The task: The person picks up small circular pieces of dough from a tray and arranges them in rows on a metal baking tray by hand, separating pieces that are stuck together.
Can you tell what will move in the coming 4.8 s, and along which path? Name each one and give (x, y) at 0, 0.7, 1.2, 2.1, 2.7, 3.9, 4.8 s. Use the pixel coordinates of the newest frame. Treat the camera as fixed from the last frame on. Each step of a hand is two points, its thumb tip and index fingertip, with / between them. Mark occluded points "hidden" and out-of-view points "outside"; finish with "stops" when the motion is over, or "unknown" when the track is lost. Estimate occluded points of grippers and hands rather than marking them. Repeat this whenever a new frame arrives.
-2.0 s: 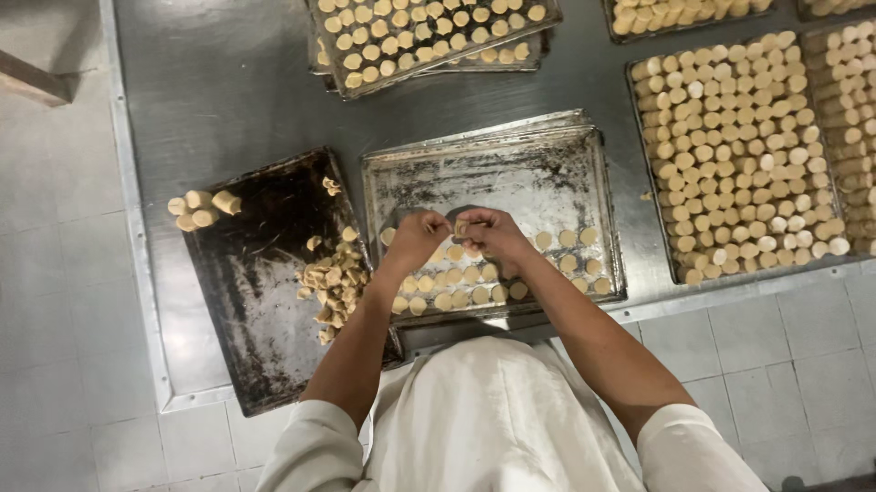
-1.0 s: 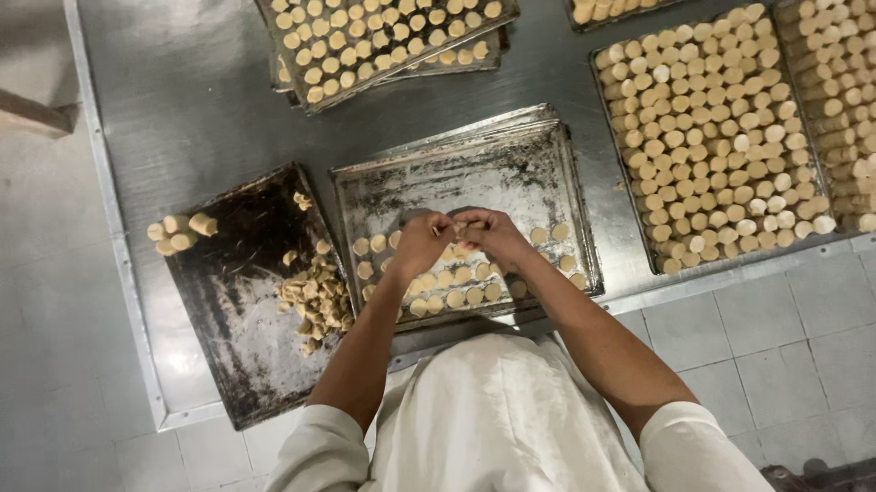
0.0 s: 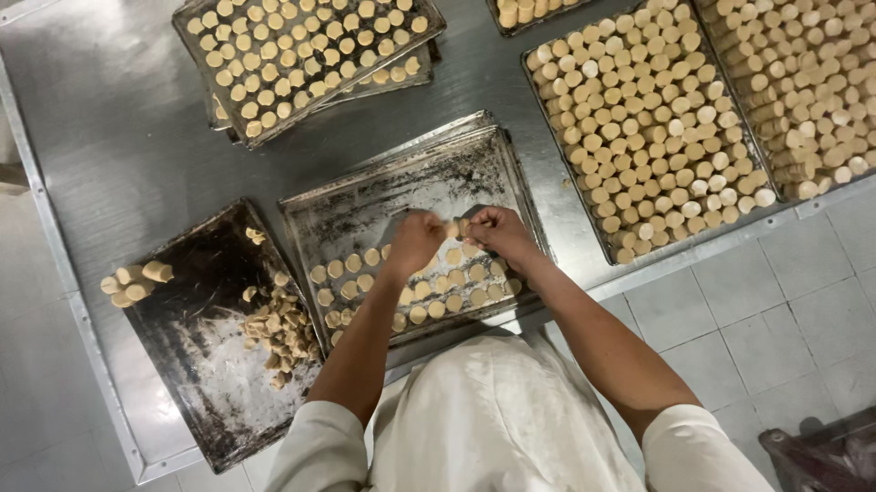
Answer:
short stack of dough discs: (463, 227) (490, 220) (501, 213) (498, 194) (492, 195) (461, 206) (419, 217)
left hand: (448, 229)/(443, 233) (483, 222)/(478, 222) (473, 211)/(470, 214) (492, 192)/(490, 195) (480, 198)/(475, 197) (447, 209)/(443, 209) (404, 219)/(404, 217)
right hand: (467, 228)/(471, 227) (495, 226)/(497, 224) (508, 220)/(507, 207) (499, 192)/(500, 194) (495, 199)/(489, 182) (464, 209)/(459, 195) (424, 217)/(424, 208)

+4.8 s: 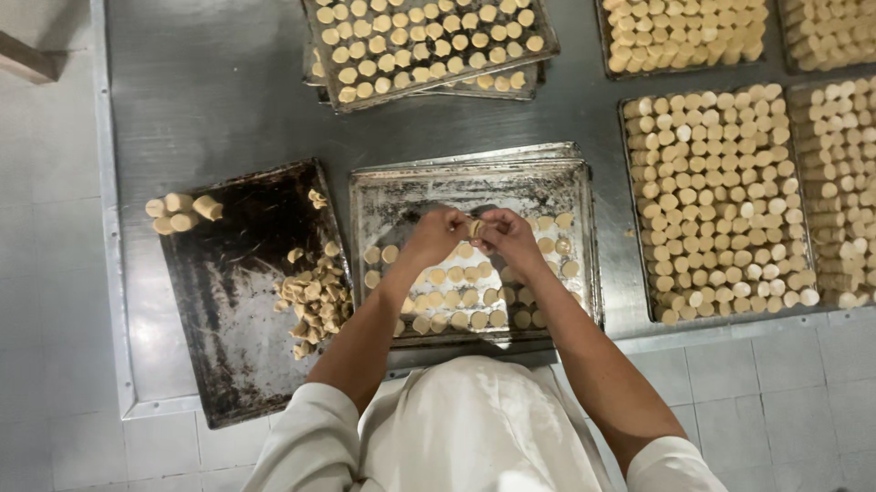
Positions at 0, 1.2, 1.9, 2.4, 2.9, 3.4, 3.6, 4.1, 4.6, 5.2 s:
short stack of dough discs: (476, 228) (457, 238) (441, 232) hidden hidden hidden hidden hidden hidden hidden
leaning stack of dough discs: (208, 208) (208, 208) (208, 208) (208, 208) (211, 220) (430, 247) (439, 242) (439, 240) (421, 236) (402, 230)
left hand: (464, 226)/(462, 224) (414, 230)/(417, 239) (420, 233)/(412, 239) (348, 253)/(346, 253) (238, 227)/(221, 210) (434, 261)/(430, 233) (442, 253)/(439, 244) (381, 238)/(380, 236) (394, 240)/(398, 238) (395, 230)/(394, 231)
right hand: (482, 229)/(483, 221) (461, 236)/(462, 239) (448, 228)/(444, 234) (447, 244)/(445, 244) (434, 264)/(432, 260) (431, 241)/(427, 233) (449, 239)/(442, 229) (446, 238)/(439, 228) (425, 242)/(422, 229) (408, 235)/(406, 224)

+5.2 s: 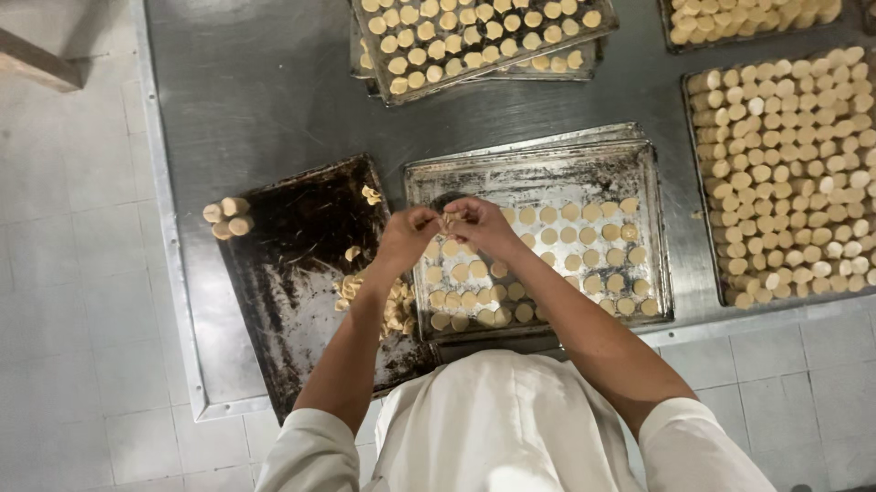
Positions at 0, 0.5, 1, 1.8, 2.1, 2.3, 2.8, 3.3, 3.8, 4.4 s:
leaning stack of dough discs: (448, 221) (439, 212) (464, 201) (503, 193) (513, 195) (510, 194) (490, 191) (517, 210) (531, 207) (531, 201)
left hand: (438, 221)/(437, 221) (428, 213)/(428, 215) (436, 205)/(434, 209) (461, 200)/(458, 203) (460, 199)/(457, 192) (465, 199)/(461, 192) (465, 198)/(465, 188) (477, 227)/(477, 221) (485, 221)/(489, 213) (506, 205)/(505, 203)
right hand: (450, 225)/(447, 213) (444, 215)/(440, 203) (459, 210)/(455, 197) (488, 208)/(483, 195) (493, 205)/(490, 200) (487, 206)/(486, 204) (478, 205)/(482, 205) (497, 224)/(501, 215) (515, 215)/(513, 202) (511, 213)/(517, 205)

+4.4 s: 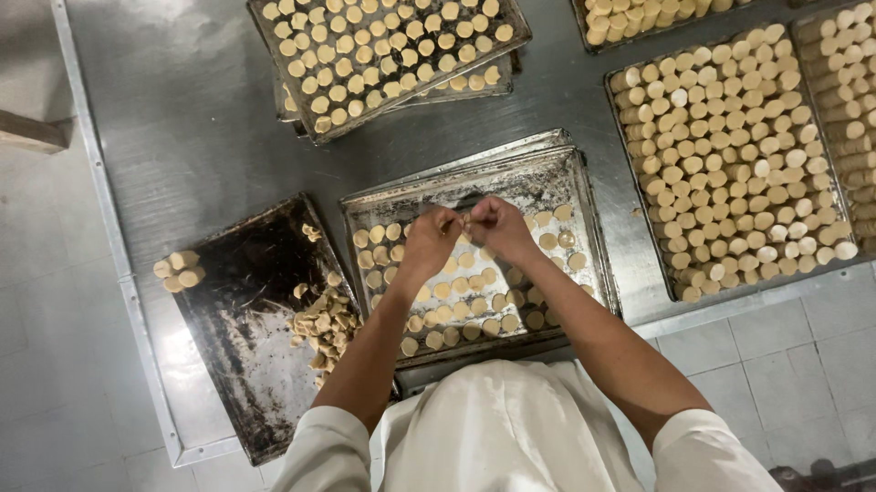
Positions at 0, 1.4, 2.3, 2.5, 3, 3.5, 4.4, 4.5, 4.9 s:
pair of dough disc stacks: (181, 282) (181, 282) (181, 282) (174, 288) (308, 281) (460, 272) (525, 235) stops
left hand: (458, 222)/(458, 219) (397, 235)/(395, 228) (176, 296)/(149, 292) (169, 292)/(154, 292) (320, 284)/(308, 262) (446, 285)/(441, 279) (490, 228)/(483, 228) (502, 231)/(492, 229) (510, 224)/(507, 224)
right hand: (467, 227)/(473, 218) (495, 212)/(492, 205) (502, 300)/(501, 290) (501, 302)/(499, 289) (434, 302)/(431, 287) (460, 279)/(462, 262) (527, 236)/(525, 223) (526, 236)/(523, 220) (540, 229)/(536, 221)

